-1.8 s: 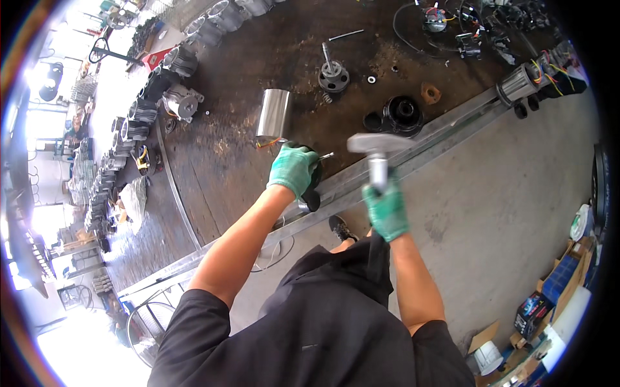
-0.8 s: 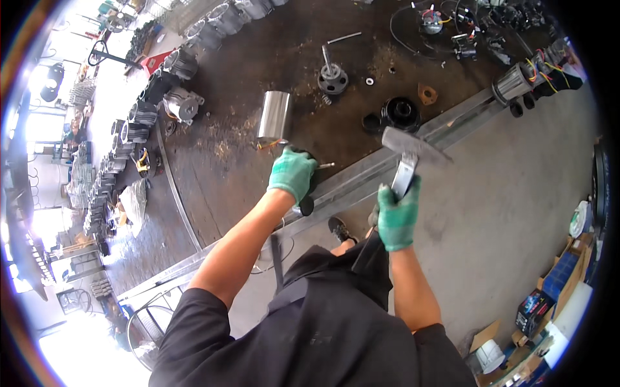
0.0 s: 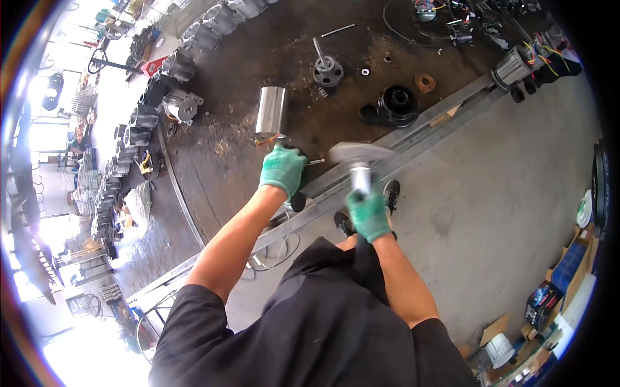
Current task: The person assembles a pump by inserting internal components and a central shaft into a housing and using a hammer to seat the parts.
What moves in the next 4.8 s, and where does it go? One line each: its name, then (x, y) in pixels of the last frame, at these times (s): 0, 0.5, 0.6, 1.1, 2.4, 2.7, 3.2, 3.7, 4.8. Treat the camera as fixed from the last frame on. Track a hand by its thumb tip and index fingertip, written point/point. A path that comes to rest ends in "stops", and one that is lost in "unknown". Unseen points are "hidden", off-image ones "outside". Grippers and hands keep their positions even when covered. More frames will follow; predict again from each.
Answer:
hammer with brown and black handle: (361, 186) (360, 188) (371, 180) (348, 142) stops
black pump housing with side outlet: (296, 177) (289, 180) (290, 181) (282, 183) (273, 184) (270, 198) (280, 200) (297, 193) (302, 197)
thin steel punch rod: (313, 163) hidden hidden hidden (301, 140) stops
left hand: (294, 169)/(297, 166) (287, 173)/(290, 169) (288, 173)/(291, 169) (284, 152)/(281, 143) (284, 194)/(276, 187) (264, 208)/(272, 186) (283, 221)/(279, 216) (296, 212)/(274, 181) (298, 204)/(287, 184)
right hand: (358, 193)/(367, 181) (348, 196)/(359, 178) (358, 188)/(367, 172) (355, 149)/(356, 128) (310, 170)/(317, 160) (284, 194)/(290, 197) (283, 203)/(289, 184) (319, 195)/(311, 181) (297, 194)/(302, 183)

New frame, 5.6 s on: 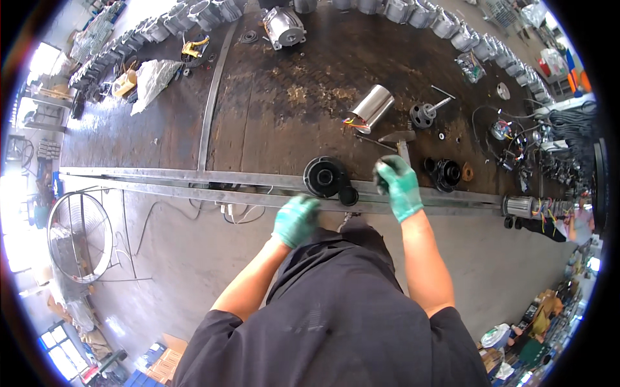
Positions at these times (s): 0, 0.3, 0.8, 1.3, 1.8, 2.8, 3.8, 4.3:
black pump housing with side outlet: (327, 178) (330, 178) (276, 185) (243, 226) (297, 224) hidden hidden hidden
black pump housing with side outlet: (445, 174) (445, 174) (445, 174) (445, 174) (445, 174) (445, 174) (338, 163) (333, 165)
thin black O-ring: hidden (400, 184) (369, 185) (363, 180) hidden hidden (413, 171) (335, 160)
left hand: (321, 213)/(320, 199) (351, 214)/(351, 203) (241, 192)/(248, 189) (227, 241)/(232, 234) (316, 226)/(317, 224) (372, 202)/(375, 186) (339, 193)/(324, 178) (310, 174)/(307, 156)
right hand: (378, 165)/(378, 164) (399, 192)/(400, 191) (388, 187)/(389, 185) (380, 178)/(381, 177) (412, 164)/(412, 161) (480, 198)/(480, 196) (427, 174)/(425, 173) (345, 154)/(345, 154)

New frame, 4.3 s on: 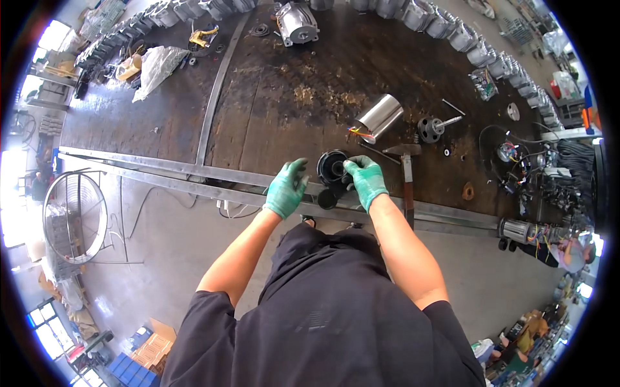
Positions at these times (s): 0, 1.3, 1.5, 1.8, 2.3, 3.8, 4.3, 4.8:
small round metal bearing: (192, 61) (192, 61) (192, 61) (192, 61) (192, 61) (192, 61) (195, 62) (245, 95)
left hand: (309, 179)/(307, 160) (324, 179)/(331, 153) (328, 183)/(338, 152) (336, 186)/(343, 152) (341, 187)/(346, 152) (236, 105)/(231, 101) (199, 63)/(187, 65) (247, 105)/(249, 95)
right hand: (346, 161)/(346, 161) (351, 167)/(353, 168) (351, 169)/(353, 169) (354, 168)/(356, 168) (358, 172)/(356, 169) (378, 208)/(381, 200) (376, 221)/(382, 215) (370, 213)/(376, 208)

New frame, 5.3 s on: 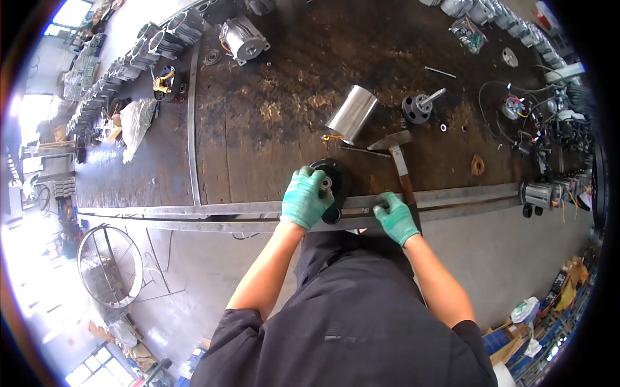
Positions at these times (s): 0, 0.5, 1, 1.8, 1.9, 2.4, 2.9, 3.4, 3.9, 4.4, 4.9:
hammer with brown and black handle: (404, 178) (404, 178) (405, 184) (356, 209) (349, 205) (361, 198) (351, 206) (374, 207) (438, 177) (444, 183) (444, 183)
black pump housing with side outlet: (334, 185) (334, 185) (334, 185) (328, 191) (327, 191) (328, 189) (324, 195) (325, 189) (328, 188) (326, 194) (326, 194)
left hand: (326, 191)/(324, 176) (330, 187)/(326, 172) (329, 184)/(330, 172) (339, 195)/(316, 163) (339, 195)/(316, 163) (339, 197)/(318, 164) (339, 196)/(316, 164) (337, 196)/(316, 165) (332, 198)/(309, 162) (288, 175)/(279, 157) (289, 170)/(282, 154)
right hand: (377, 208)/(380, 198) (402, 192)/(412, 177) (398, 188)/(406, 178) (360, 213)/(372, 200) (359, 209)/(372, 197) (365, 203)/(380, 191) (358, 211)/(371, 197) (376, 213)/(388, 202) (436, 182)/(439, 166) (473, 236)/(469, 232) (473, 285)/(473, 282)

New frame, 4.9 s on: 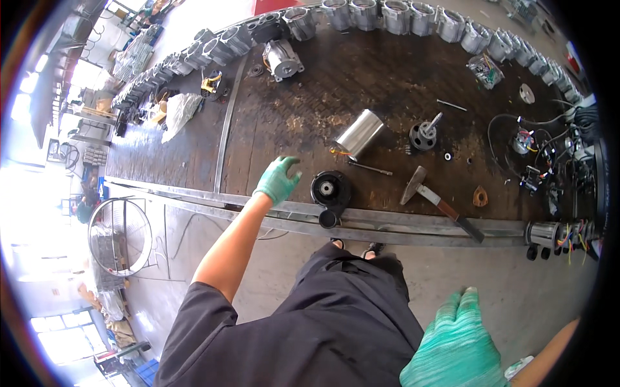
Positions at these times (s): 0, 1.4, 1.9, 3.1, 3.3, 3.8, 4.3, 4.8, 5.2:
steel motor cylinder with coloured wires: (359, 134) (316, 140) (296, 172) (337, 220) (335, 203) (336, 185) stops
left hand: (305, 170)/(303, 155) (313, 126)/(314, 110) (271, 155)/(298, 149) (317, 197)/(343, 207) (322, 193)/(326, 191) (324, 189)/(322, 174) (336, 206)/(329, 162) (331, 203)/(330, 182) (338, 194)/(345, 150)
right hand: (445, 296)/(447, 292) (403, 230)/(399, 213) (331, 192)/(330, 186) (327, 241)/(343, 193) (324, 224)/(339, 178) (332, 205)/(337, 165) (339, 206)/(339, 160) (341, 196)/(339, 184) (352, 177)/(349, 161)

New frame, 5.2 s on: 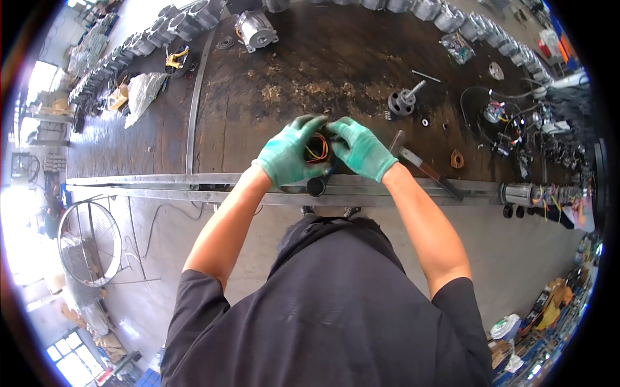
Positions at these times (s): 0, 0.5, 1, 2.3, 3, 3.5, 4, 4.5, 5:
rotor shaft with round end plate: (405, 100) (405, 100) (405, 100) (405, 100) (405, 100) (405, 100) (402, 100) (377, 66) (234, 147)
left hand: (322, 162)/(325, 118) (311, 166)/(313, 129) (308, 162)/(311, 137) (322, 156)/(323, 129) (406, 274)/(408, 214) (284, 260)/(265, 242) (259, 255)/(248, 243) (329, 173)/(287, 112) (236, 180)/(201, 127)
right hand: (334, 143)/(329, 128) (393, 180)/(392, 172) (399, 176)/(398, 171) (411, 137)/(414, 128) (403, 119)/(410, 117) (403, 113)/(418, 96) (409, 82)/(420, 87) (444, 50)/(454, 87) (325, 172)/(314, 147)

